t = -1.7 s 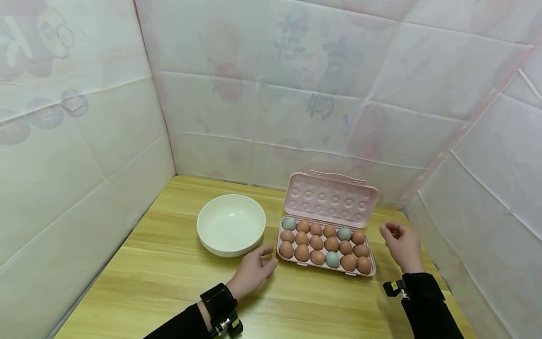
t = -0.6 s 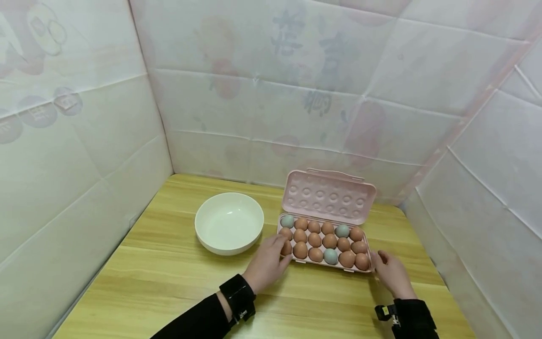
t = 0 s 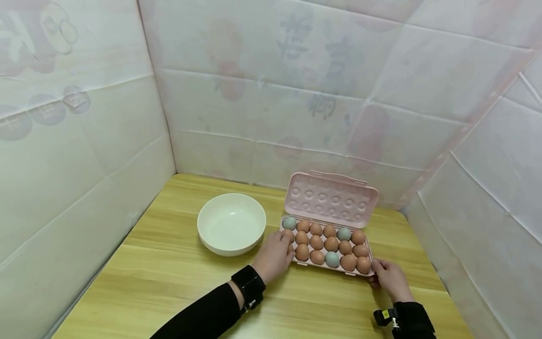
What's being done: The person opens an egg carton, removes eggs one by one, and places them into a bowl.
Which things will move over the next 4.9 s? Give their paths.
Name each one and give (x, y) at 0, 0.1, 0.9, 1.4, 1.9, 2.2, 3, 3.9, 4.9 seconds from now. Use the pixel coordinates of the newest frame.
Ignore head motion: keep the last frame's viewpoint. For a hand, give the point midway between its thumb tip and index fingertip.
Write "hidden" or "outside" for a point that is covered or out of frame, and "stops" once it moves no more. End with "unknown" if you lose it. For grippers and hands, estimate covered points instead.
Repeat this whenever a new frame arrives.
brown egg: (289, 249) (289, 249) hidden hidden (284, 246) (255, 236) (228, 228) (234, 224) (233, 230)
left hand: (288, 249) (288, 249) (286, 247) (288, 247) (284, 249) (254, 240) (225, 229) (226, 225) (227, 231)

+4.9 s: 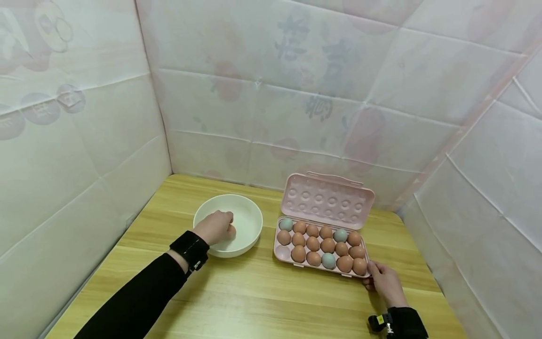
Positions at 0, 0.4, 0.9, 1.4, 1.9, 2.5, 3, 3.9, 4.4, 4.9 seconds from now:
brown egg: (229, 231) (229, 233) (229, 237) (229, 242) stops
brown egg: (284, 238) (284, 238) (284, 238) (284, 238) hidden hidden (282, 223) (224, 218) (222, 225) (222, 225)
left hand: (224, 232) (220, 235) (237, 224) (276, 244) (281, 242) (283, 244) (278, 226) (219, 217) (217, 226) (213, 225)

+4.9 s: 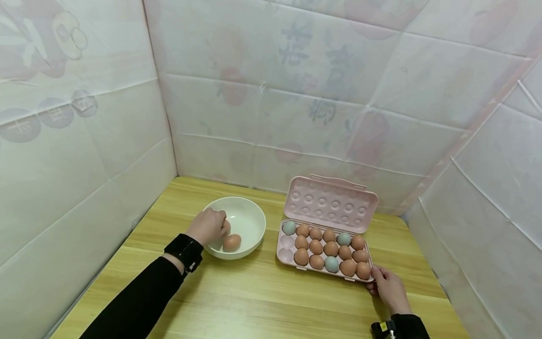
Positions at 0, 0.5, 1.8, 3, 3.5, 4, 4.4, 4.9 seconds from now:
brown egg: (225, 227) (226, 228) hidden (217, 236) (217, 236) (217, 236) (217, 236) hidden
pale blue-green egg: (289, 228) (289, 228) (289, 228) hidden hidden hidden hidden (242, 223)
left hand: (216, 227) (216, 228) (242, 218) unknown

